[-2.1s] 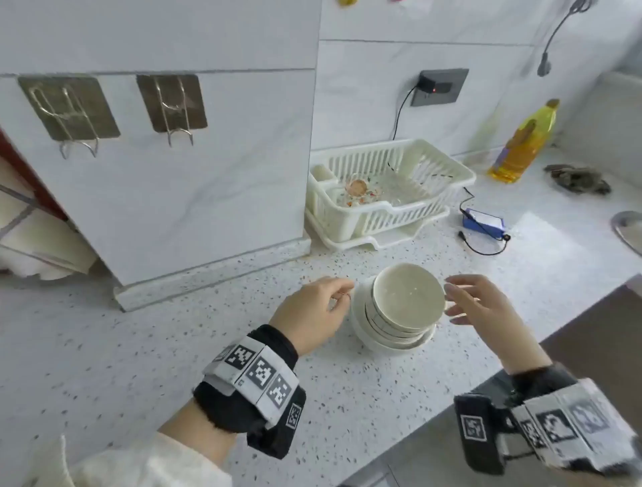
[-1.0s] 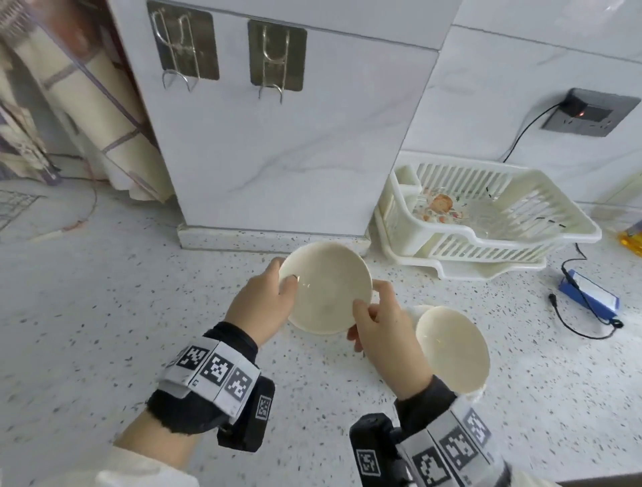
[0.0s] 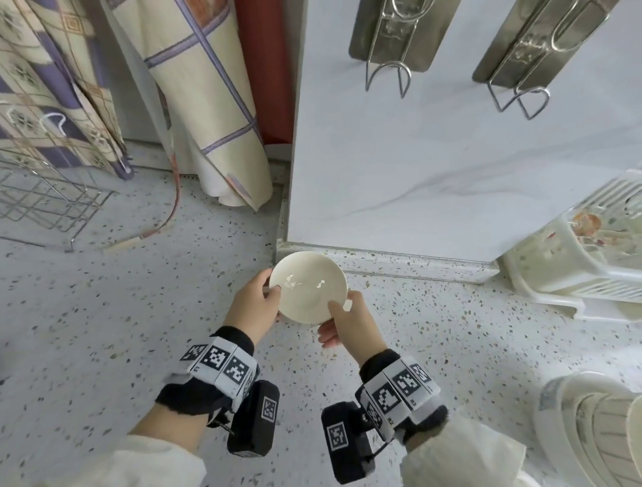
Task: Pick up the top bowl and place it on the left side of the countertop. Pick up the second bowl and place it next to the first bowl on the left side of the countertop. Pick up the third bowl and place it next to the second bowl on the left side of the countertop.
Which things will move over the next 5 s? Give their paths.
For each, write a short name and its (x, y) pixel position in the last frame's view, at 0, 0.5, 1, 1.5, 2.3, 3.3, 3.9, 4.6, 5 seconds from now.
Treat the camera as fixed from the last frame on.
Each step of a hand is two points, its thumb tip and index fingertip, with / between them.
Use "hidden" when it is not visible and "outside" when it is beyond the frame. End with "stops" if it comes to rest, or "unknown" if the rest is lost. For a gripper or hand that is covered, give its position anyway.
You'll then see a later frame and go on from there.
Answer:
cream bowl with grid pattern: (308, 287) (313, 303) stops
cream bowl with grid pattern: (621, 437) (621, 437) (621, 437) (634, 441) (618, 390) (311, 279) (310, 277) stops
left hand: (278, 283)/(278, 265) (341, 294)/(347, 270) (630, 419)/(608, 385) (631, 427)/(616, 395) (581, 357)/(582, 335) (279, 268)/(289, 262) (279, 266)/(281, 254) (438, 326)/(432, 293) (600, 411)/(593, 379)
right hand: (332, 301)/(335, 290) (428, 350)/(408, 344) outside outside outside (349, 283)/(344, 266) (345, 283)/(342, 270) (571, 381)/(547, 368) outside

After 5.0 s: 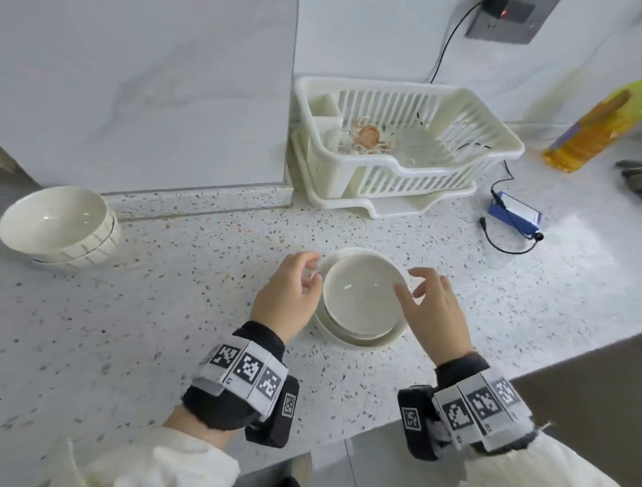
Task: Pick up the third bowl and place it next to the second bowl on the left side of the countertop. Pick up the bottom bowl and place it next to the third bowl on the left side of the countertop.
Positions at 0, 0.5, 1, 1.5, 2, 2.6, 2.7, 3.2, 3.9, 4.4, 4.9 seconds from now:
small white bowl: (364, 295) (367, 294) (285, 237) (168, 226) (163, 218) (166, 231) stops
small white bowl: (360, 314) (360, 314) (360, 314) (360, 314) (360, 314) (360, 314) (360, 314) (357, 301) (344, 270) (181, 216) (164, 209)
left hand: (318, 269)/(321, 247) (332, 278)/(332, 264) (248, 234)/(254, 226) (106, 229)/(102, 200) (108, 225)/(114, 194) (159, 235)/(152, 207) (198, 248)/(192, 217) (334, 297)/(321, 259) (310, 270)/(308, 256) (148, 223)/(144, 200) (139, 220)/(132, 199)
right hand: (396, 281)/(408, 269) (402, 292)/(396, 280) (322, 255)/(320, 236) (202, 249)/(203, 235) (196, 240)/(198, 228) (252, 251)/(241, 249) (288, 254)/(276, 251) (383, 292)/(382, 264) (387, 257)/(375, 243) (230, 216)/(224, 211) (204, 207)/(203, 206)

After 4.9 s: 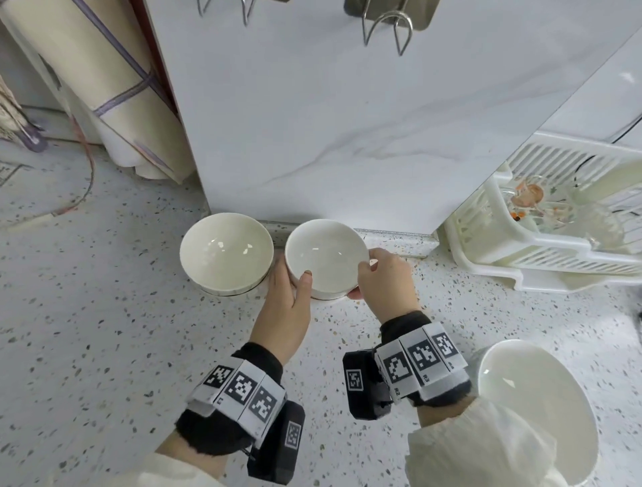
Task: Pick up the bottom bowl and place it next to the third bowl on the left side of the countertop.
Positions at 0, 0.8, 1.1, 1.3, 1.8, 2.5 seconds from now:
large white bowl: (534, 412) (534, 412) (534, 412) (534, 412) (512, 387) (428, 288)
left hand: (310, 270)/(299, 241) (343, 334)/(333, 314) (437, 375)/(435, 361) (495, 395)/(479, 370) (463, 381)/(446, 358) (403, 306)/(389, 273)
right hand: (367, 261)/(357, 255) (456, 310)/(441, 307) (573, 377)/(562, 353) (590, 407)/(596, 382) (558, 405)/(539, 396) (464, 309)/(451, 299)

